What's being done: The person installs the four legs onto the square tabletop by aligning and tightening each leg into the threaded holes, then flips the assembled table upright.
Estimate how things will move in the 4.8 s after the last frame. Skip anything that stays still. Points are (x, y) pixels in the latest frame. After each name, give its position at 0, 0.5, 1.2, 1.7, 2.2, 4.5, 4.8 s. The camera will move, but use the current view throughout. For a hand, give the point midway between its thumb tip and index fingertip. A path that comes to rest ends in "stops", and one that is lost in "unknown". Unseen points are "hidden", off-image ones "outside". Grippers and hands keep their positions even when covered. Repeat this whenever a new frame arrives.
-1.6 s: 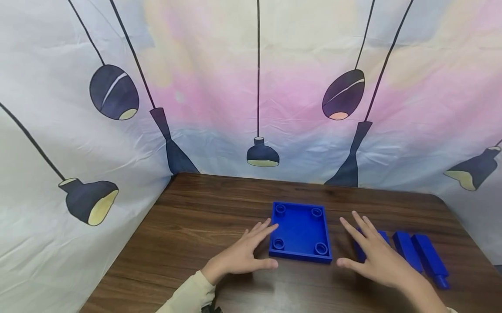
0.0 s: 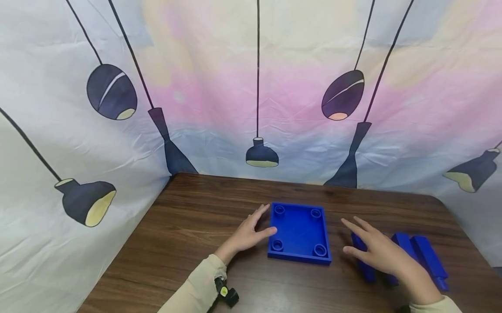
right hand: (336, 236) (340, 237) (340, 234) (342, 236) (344, 239) (347, 242) (347, 241)

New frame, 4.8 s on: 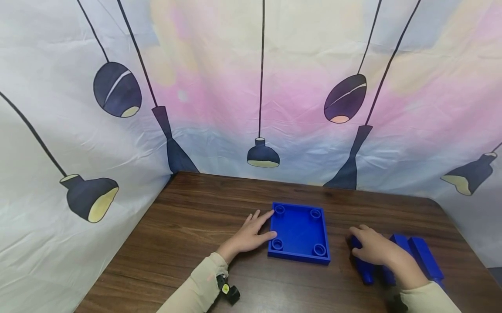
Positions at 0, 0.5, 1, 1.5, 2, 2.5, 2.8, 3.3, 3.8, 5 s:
blue square table leg with threaded tip: (362, 256) (360, 256) (359, 256) (358, 256) (355, 253) (350, 247) (346, 243) (339, 238) (329, 230) (314, 217)

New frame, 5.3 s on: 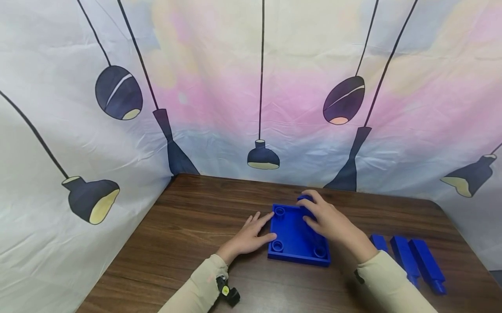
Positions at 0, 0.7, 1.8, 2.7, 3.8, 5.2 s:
blue square table leg with threaded tip: (311, 217) (304, 209) (293, 201) (289, 197) (284, 194) (281, 198)
right hand: (294, 213) (287, 206) (279, 200) (275, 197) (273, 195) (270, 200)

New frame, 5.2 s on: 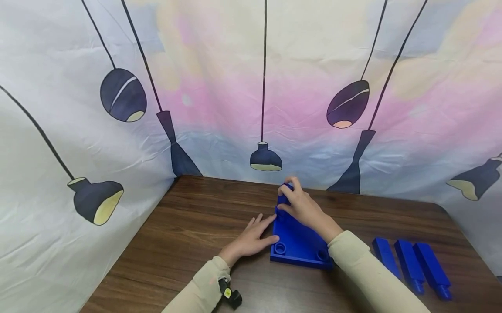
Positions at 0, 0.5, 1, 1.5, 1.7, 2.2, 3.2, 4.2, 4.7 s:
right hand: (273, 202) (271, 197) (273, 197) (275, 195) stops

